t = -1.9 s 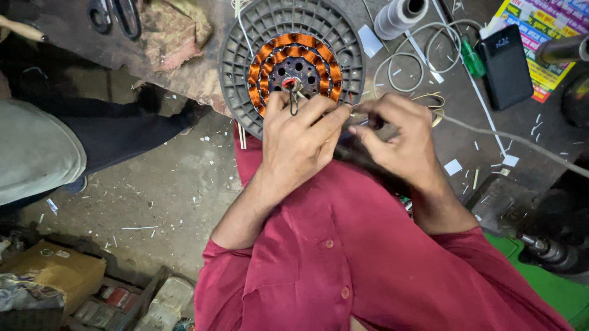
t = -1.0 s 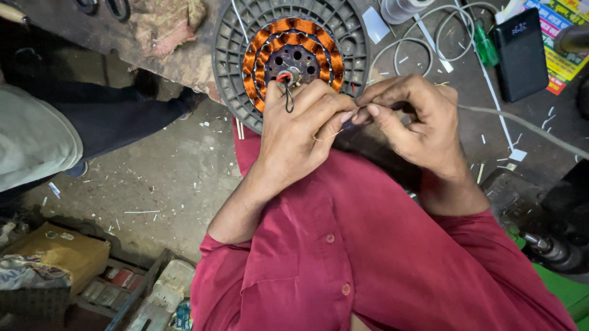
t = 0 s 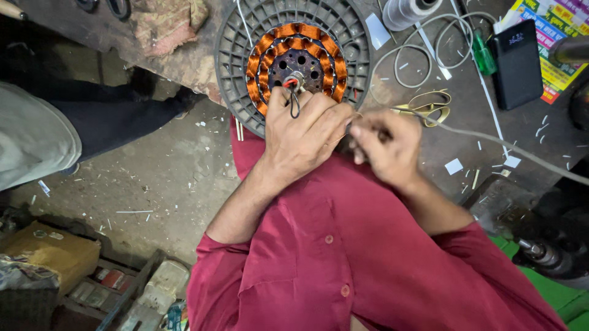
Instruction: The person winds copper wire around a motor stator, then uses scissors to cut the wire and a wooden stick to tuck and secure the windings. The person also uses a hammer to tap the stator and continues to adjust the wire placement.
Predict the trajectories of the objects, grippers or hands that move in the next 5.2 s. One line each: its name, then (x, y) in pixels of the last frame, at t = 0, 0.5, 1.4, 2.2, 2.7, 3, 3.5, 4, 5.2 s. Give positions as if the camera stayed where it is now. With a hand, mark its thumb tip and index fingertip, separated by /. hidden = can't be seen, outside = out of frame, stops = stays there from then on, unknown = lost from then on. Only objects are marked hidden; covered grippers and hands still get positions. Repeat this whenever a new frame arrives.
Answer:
motor stator with copper windings: (296, 69) (293, 61) (305, 64) (308, 61) (312, 65) (307, 59) (306, 67) (299, 69) (288, 88)
left hand: (350, 120)/(351, 107) (346, 125)/(351, 118) (349, 134)/(359, 121) (354, 140)/(362, 132) (355, 142)/(365, 132) (352, 144)/(365, 130) (348, 133)/(356, 123) (342, 132)/(346, 125) (311, 164)/(281, 120)
right hand: (358, 124)/(361, 124) (361, 127)/(371, 126) (360, 129)/(366, 127) (368, 141)/(378, 141) (365, 144)/(373, 141) (364, 145)/(370, 141) (369, 148)/(390, 121) (361, 120)/(371, 122) (341, 137)/(347, 113)

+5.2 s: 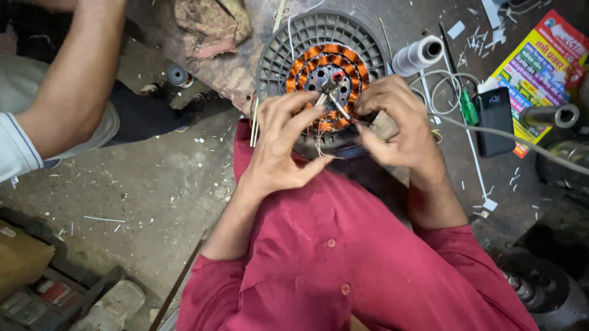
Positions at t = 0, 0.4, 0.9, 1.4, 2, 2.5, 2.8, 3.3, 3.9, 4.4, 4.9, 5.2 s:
motor stator with copper windings: (327, 85) (317, 93) (319, 95) (321, 95) (319, 96) (317, 95) (315, 93) (314, 91) (317, 94) (319, 94) stops
left hand: (329, 157)/(319, 106) (322, 156)/(283, 67) (329, 138)/(294, 79) (310, 141)/(308, 117) (312, 124)/(307, 117) (329, 136)/(326, 117) (329, 133)/(325, 128) (333, 135)/(336, 127) (338, 138)/(337, 132) (341, 138)/(340, 130) (337, 132)/(335, 121) (342, 136)/(341, 127)
right hand: (361, 134)/(369, 113) (336, 133)/(337, 111) (334, 132)/(336, 120) (358, 112)/(361, 108) (324, 125)/(328, 117) (338, 128)/(338, 119) (355, 118)/(358, 113) (352, 136)/(354, 124) (355, 128)/(362, 128) (353, 124)/(360, 121) (353, 143)/(353, 133) (351, 131)/(352, 122)

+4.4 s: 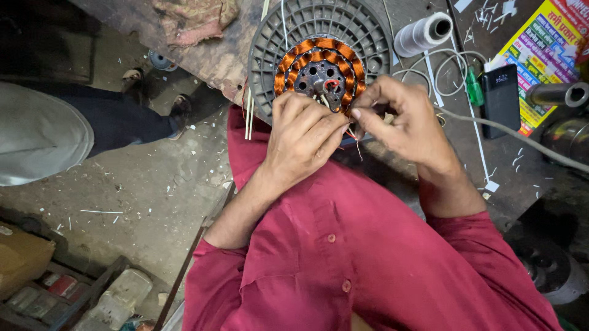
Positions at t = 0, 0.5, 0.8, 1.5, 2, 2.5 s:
motor stator with copper windings: (320, 80) (320, 78) (325, 78) (324, 69) (329, 67) (333, 67)
left hand: (344, 128)/(344, 119) (340, 121)/(338, 110) (345, 125)/(345, 117) (348, 128)/(349, 118) (351, 132)/(354, 122) (353, 136)/(355, 126)
right hand: (357, 112)/(365, 109) (357, 133)/(358, 122) (355, 120)/(356, 110) (360, 120)/(374, 120) (362, 124)/(368, 122) (363, 129)/(372, 128)

